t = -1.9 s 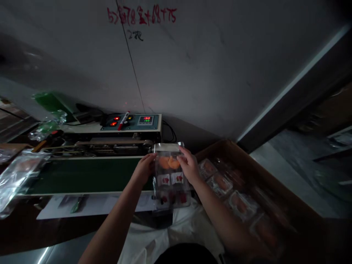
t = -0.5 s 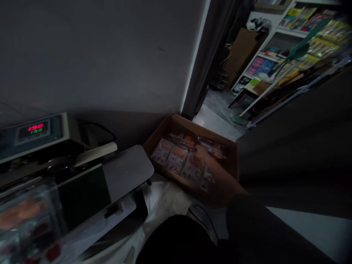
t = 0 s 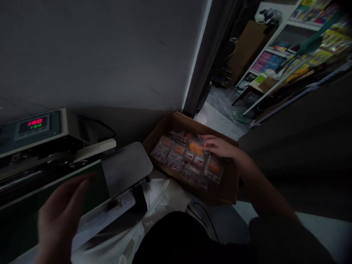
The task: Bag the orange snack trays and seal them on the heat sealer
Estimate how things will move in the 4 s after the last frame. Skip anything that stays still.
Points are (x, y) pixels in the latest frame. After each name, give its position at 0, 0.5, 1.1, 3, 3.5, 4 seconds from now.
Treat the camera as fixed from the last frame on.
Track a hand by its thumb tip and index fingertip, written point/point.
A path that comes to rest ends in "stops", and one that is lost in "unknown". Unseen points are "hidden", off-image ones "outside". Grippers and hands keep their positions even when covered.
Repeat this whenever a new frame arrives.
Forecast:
clear bagged tray of orange snacks: (195, 156) (70, 190) (94, 199) outside stops
clear bagged tray of orange snacks: hidden hidden (182, 175) (190, 158) (109, 184) (111, 189)
left hand: (90, 180)/(92, 175) (106, 168)/(109, 156) (76, 173)/(82, 175) unknown
right hand: (204, 149)/(207, 149) (133, 101)/(135, 104) (114, 160)/(110, 150) (197, 146)/(199, 148) (120, 124)/(126, 121) (112, 153)/(114, 153)

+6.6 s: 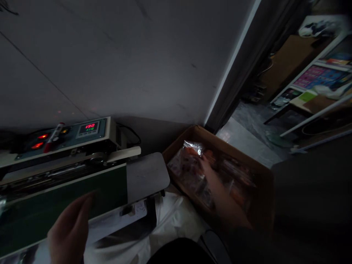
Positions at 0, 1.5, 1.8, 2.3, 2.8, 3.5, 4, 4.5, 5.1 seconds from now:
clear bagged tray of orange snacks: (191, 161) (134, 197) (140, 194) (142, 186) (140, 185) (118, 193) (60, 212) stops
clear bagged tray of orange snacks: hidden hidden hidden (185, 183) (185, 183) (185, 183) (189, 162) (192, 146) (125, 200)
left hand: (96, 196)/(98, 191) (102, 189)/(111, 185) (110, 186)/(116, 182) (105, 177)/(111, 176) (112, 168)/(111, 171) (83, 180)/(83, 183) unknown
right hand: (198, 153)/(199, 155) (125, 159)/(131, 160) (142, 147)/(144, 150) (141, 164)/(140, 152) (144, 162)/(144, 151) (117, 171)/(114, 164) unknown

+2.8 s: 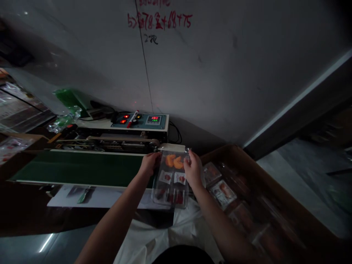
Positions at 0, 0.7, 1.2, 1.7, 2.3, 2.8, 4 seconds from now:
clear bagged tray of orange snacks: (172, 177) (152, 176) (115, 171) (115, 171) (115, 171) (115, 171) hidden
clear bagged tray of orange snacks: (222, 194) (222, 194) (229, 176) (235, 161) (194, 180) (179, 181) (164, 176)
left hand: (163, 153)/(160, 155) (142, 154)/(141, 156) unknown
right hand: (186, 159)/(188, 150) (164, 157)/(164, 150) unknown

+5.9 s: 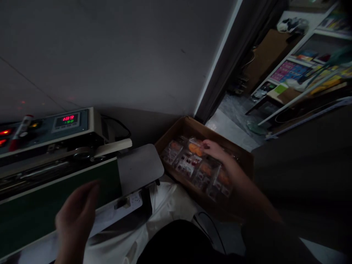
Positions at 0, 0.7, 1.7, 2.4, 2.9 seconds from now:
clear bagged tray of orange snacks: (191, 158) (128, 190) (110, 204) (108, 217) (108, 212)
left hand: (98, 190)/(97, 183) (111, 181)/(121, 167) (113, 197)/(110, 178) (108, 200)/(113, 183) (108, 201)/(112, 183)
right hand: (200, 149)/(201, 148) (124, 128)/(134, 127) (124, 163)/(125, 165) (134, 169)/(134, 163) (131, 164)/(140, 159)

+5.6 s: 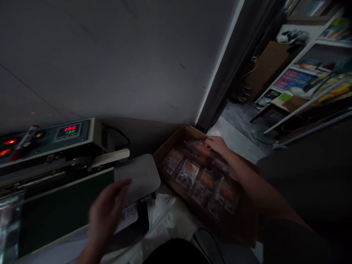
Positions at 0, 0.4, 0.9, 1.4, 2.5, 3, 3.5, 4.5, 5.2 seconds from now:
clear bagged tray of orange snacks: (198, 150) hidden (63, 255) (75, 230) (74, 220) hidden hidden hidden hidden
clear bagged tray of orange snacks: hidden hidden hidden hidden hidden (196, 155) (201, 148) (99, 228) outside
right hand: (206, 142)/(206, 145) (204, 148)/(210, 157) (129, 161)/(132, 155) (130, 169)/(129, 159) (106, 173)/(107, 163) (201, 160)/(200, 159) (213, 145)/(211, 148) (101, 173)/(104, 177) (106, 208)/(81, 215)

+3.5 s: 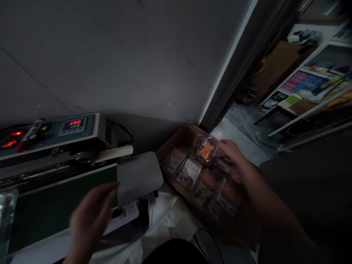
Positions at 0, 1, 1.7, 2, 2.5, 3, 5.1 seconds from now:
clear bagged tray of orange snacks: (205, 149) (102, 225) outside outside outside outside (62, 204)
right hand: (217, 146)/(215, 149) (107, 169)/(108, 173) (109, 204)/(85, 210) (118, 198)/(114, 198) (115, 211)/(110, 212) (110, 190)/(112, 189) (168, 157)/(168, 151)

